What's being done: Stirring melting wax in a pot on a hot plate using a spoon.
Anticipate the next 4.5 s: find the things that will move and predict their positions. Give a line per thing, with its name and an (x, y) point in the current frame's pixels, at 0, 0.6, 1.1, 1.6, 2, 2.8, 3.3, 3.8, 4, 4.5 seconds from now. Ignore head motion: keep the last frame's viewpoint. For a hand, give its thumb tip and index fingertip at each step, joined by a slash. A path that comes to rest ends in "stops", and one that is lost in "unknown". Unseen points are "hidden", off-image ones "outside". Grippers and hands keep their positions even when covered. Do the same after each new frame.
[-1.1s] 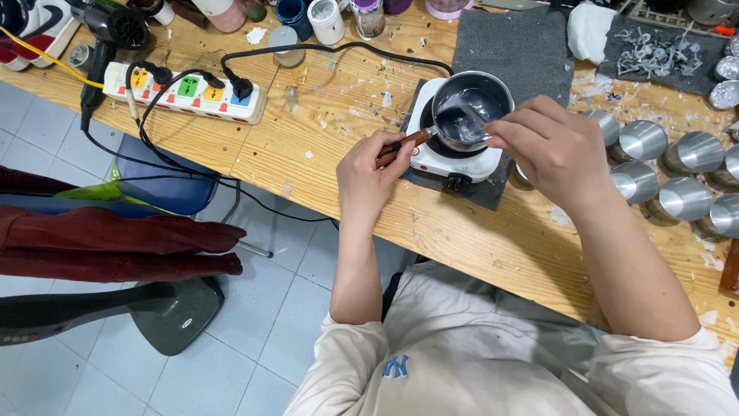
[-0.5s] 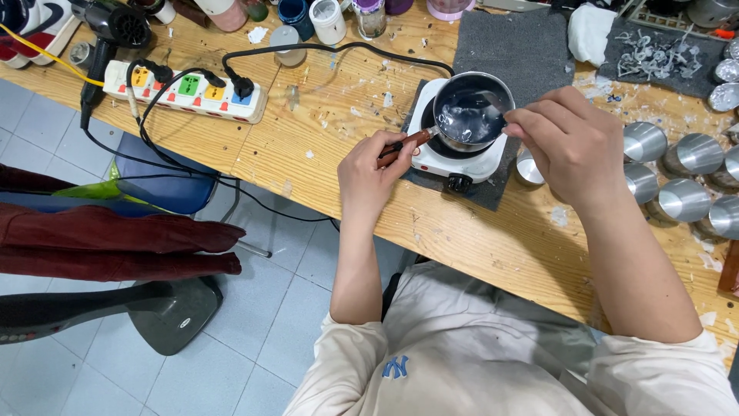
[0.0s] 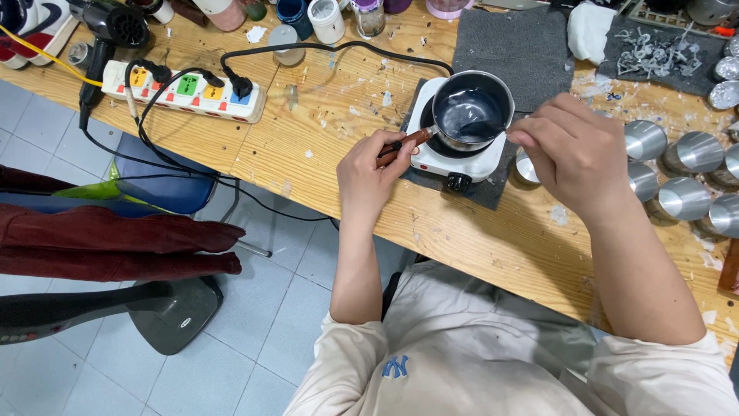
metal spoon: (494, 128) (497, 125) (498, 120) (496, 117) (486, 109) (485, 132) (484, 125) (506, 113) (502, 96) (501, 111)
right hand: (507, 130)/(523, 132) (507, 137)/(524, 135) (504, 131)/(521, 132) (500, 125)/(517, 125) (484, 131)/(500, 122) (492, 134)/(502, 131) (495, 122)/(511, 127) (545, 85)/(534, 102) (535, 86)/(533, 97) (546, 73)/(527, 99)

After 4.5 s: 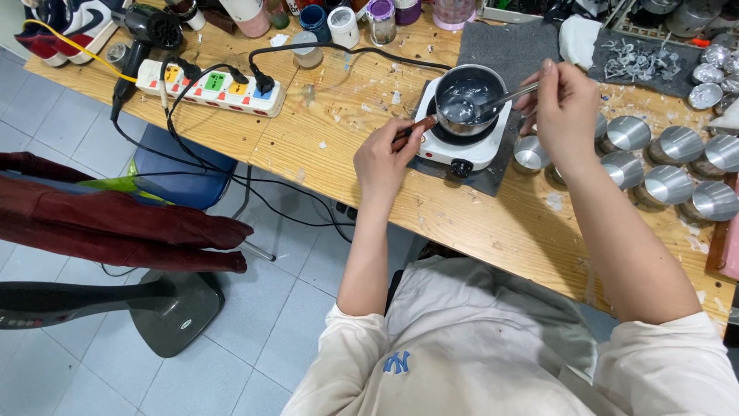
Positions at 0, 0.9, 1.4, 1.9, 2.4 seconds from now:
right hand: (544, 64)/(527, 88) (552, 63)/(532, 86) (582, 58)/(557, 78) (555, 77)/(540, 99) (555, 89)/(537, 102)

